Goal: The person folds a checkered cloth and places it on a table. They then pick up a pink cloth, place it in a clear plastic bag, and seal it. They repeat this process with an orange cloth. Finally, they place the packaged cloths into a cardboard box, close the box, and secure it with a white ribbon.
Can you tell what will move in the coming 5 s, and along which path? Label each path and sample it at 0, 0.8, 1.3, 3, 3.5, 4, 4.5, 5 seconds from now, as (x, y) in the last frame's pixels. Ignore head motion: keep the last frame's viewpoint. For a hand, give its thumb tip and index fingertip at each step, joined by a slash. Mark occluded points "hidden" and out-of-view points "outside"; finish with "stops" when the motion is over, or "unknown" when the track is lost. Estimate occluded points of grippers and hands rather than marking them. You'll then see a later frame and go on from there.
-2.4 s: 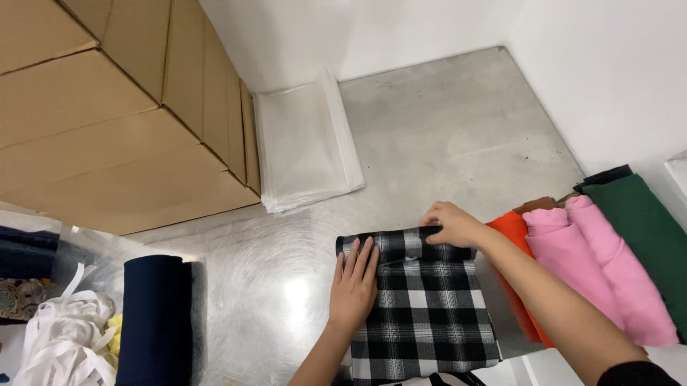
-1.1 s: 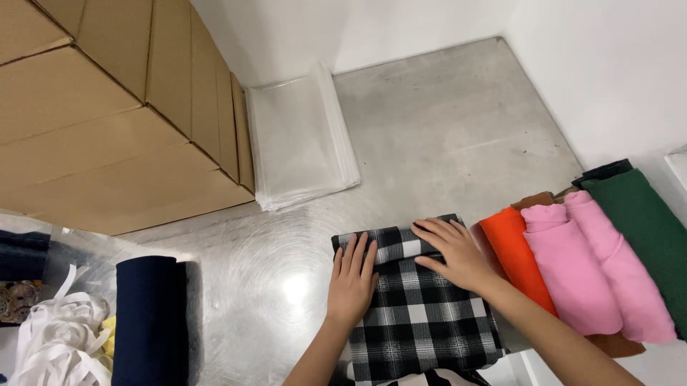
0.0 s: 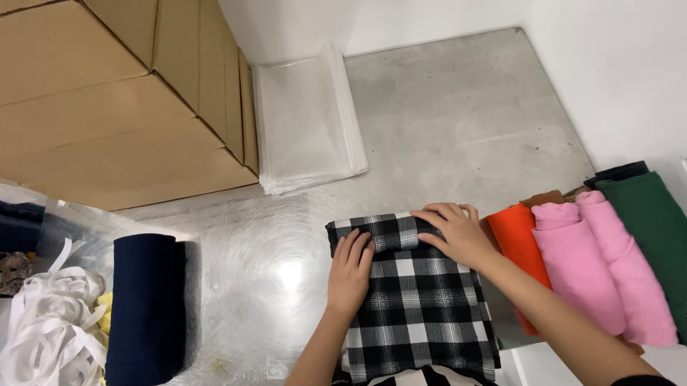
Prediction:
black and white checkered cloth: (412, 292) (389, 277) (388, 254) (259, 284) (185, 296) stops
left hand: (365, 254)/(372, 245) (351, 258)/(361, 230) (356, 262)/(357, 238) (260, 308)/(256, 280) (192, 317)/(181, 296) (297, 279)/(281, 261) (305, 263)/(283, 241) (303, 262)/(281, 241)
right hand: (418, 236)/(414, 214) (407, 259)/(398, 245) (410, 240)/(407, 212) (344, 336)/(325, 334) unknown

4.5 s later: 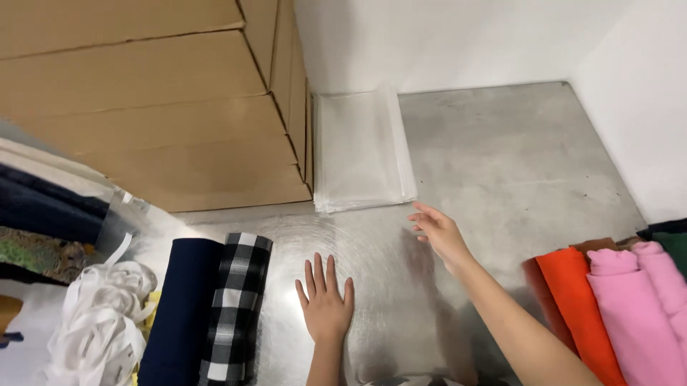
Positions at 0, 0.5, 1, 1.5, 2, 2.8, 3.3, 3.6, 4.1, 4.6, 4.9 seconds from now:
clear plastic zip bag: hidden hidden (364, 157) (358, 151) (394, 200) (407, 196) (403, 227) (397, 238) (415, 243) (464, 283) (431, 296)
clear plastic bag: hidden hidden hidden hidden (383, 205) (392, 198) (385, 230) (377, 240) (367, 249) (378, 161) (390, 157)
left hand: (349, 281)/(330, 257) (348, 280)/(328, 257) (349, 279)/(329, 256) (348, 279)/(329, 256) (349, 279)/(330, 256) (352, 277)/(335, 256) (376, 263)/(384, 256) (374, 277)/(393, 278) (380, 278)/(385, 270) (344, 197)/(354, 205) (394, 185)/(401, 156)
right hand: (419, 216)/(413, 205) (396, 190)/(402, 187) (417, 207)/(413, 196) (401, 181)/(402, 184) (472, 209)/(471, 208) (387, 280)/(397, 246) (400, 308)/(396, 301) (387, 294)/(386, 269) (434, 271)/(426, 268) (518, 325)/(512, 328) (450, 355)/(443, 370)

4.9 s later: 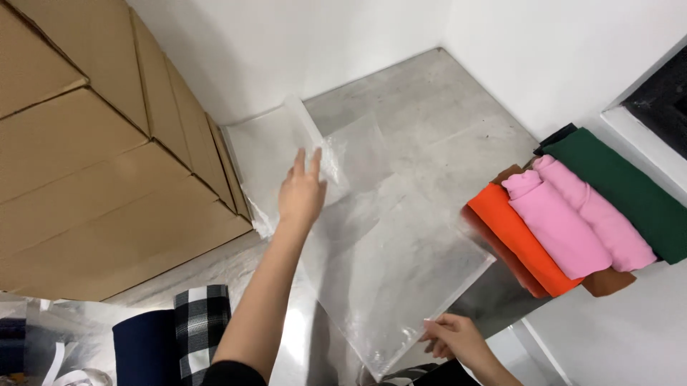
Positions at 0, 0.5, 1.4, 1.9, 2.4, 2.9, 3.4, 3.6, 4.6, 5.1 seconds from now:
clear plastic zip bag: (392, 273) (377, 250) (401, 272) (398, 267) (401, 269) (400, 269) (386, 277) (389, 280) (405, 282) (426, 268)
clear plastic bag: (311, 161) (286, 169) stops
left hand: (321, 186)/(317, 157) (340, 362)/(343, 356) outside/(427, 379) outside/(426, 379) outside/(426, 378) outside/(428, 378) outside outside outside/(442, 363) (473, 385)/(461, 344)
right hand: (425, 318)/(424, 335) (419, 319)/(416, 337) (468, 379)/(457, 371) outside/(440, 385) outside outside (491, 316)/(475, 307) (505, 305)/(486, 300) (419, 233)/(394, 247) (416, 215)/(402, 223)

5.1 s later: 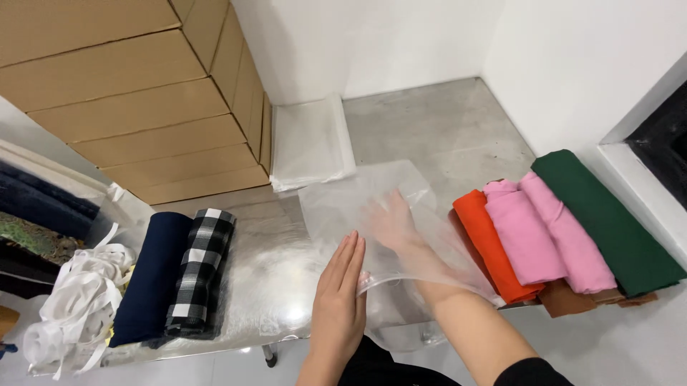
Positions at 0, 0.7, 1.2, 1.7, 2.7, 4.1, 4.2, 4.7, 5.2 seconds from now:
rolled pink cloth: (524, 233) (524, 233) (524, 233) (524, 233) (513, 230) (452, 325) (450, 315) (444, 331) (417, 302)
clear plastic zip bag: (389, 231) (397, 217) (399, 223) (402, 226) (399, 224) (399, 224) (399, 224) (399, 224) (396, 230)
left hand: (363, 276)/(362, 241) (383, 297)/(390, 257) (389, 300)/(388, 274) (390, 300)/(388, 274) (388, 298)/(387, 272) (436, 299)/(433, 305) (420, 304)/(412, 291) (369, 296)/(372, 292) (347, 306)/(370, 267)
right hand: (394, 188)/(382, 193) (417, 264)/(407, 257) (453, 281)/(450, 266) (474, 288)/(463, 300) (502, 237)/(527, 214) (457, 301)/(438, 307) (456, 295)/(438, 301) (439, 330)/(431, 300) (412, 274)/(408, 287)

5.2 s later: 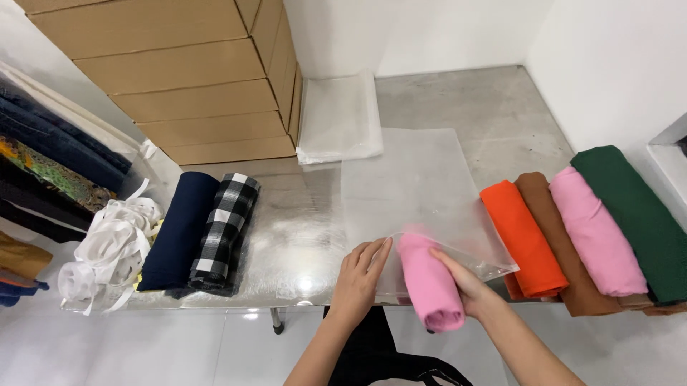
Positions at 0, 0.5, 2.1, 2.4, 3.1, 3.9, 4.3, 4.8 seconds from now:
rolled pink cloth: (430, 280) (418, 219) (400, 218) (375, 186) (354, 163) (373, 178) stops
clear plastic zip bag: (416, 209) (410, 218) (401, 233) (395, 228) (387, 229) (396, 250) (400, 241) (390, 230)
left hand: (360, 276)/(388, 241) (359, 308)/(370, 282) (361, 273)/(336, 254) (352, 270)/(327, 251) (334, 278)/(312, 255) (336, 295)/(331, 279) (316, 258)/(311, 248) (373, 218)/(368, 197)
right hand: (428, 253)/(422, 267) (422, 215)/(419, 219) (395, 257)/(396, 235) (377, 222)/(378, 211) (362, 205)/(363, 188) (450, 328)/(444, 297) (488, 266)/(509, 289) (383, 206)/(376, 195)

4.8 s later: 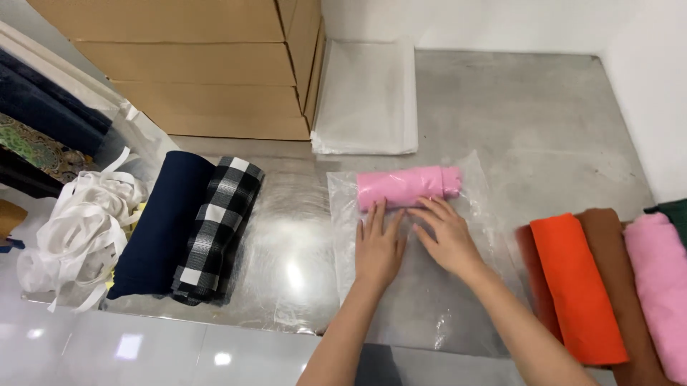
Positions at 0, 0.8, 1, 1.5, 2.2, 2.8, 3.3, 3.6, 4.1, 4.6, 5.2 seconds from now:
rolled pink cloth: (408, 186) (414, 171) (414, 171) (414, 171) (414, 171) (414, 171) (414, 171) (414, 171) (414, 171) (418, 193) (419, 212)
clear plastic zip bag: (421, 257) (425, 253) (425, 253) (425, 253) (429, 264) (434, 266) (425, 267) (431, 267) (421, 252) (431, 247) (431, 252)
left hand: (401, 239)/(399, 212) (396, 223)/(387, 198) (387, 227)/(372, 201) (363, 294)/(344, 268) (350, 378)/(352, 377) (357, 378)/(358, 376) (341, 372)/(340, 373) (325, 315)/(321, 323) (335, 250)/(332, 250) (325, 201)/(328, 203) (312, 233)/(317, 242)
right hand: (416, 227)/(409, 212) (431, 221)/(427, 203) (451, 228)/(450, 207) (487, 294)/(493, 271) (494, 375)/(492, 374) (396, 377)/(389, 376) (499, 379)/(491, 381) (530, 338)/(538, 367) (501, 250)/(502, 251) (556, 221)/(543, 226) (546, 259)/(538, 271)

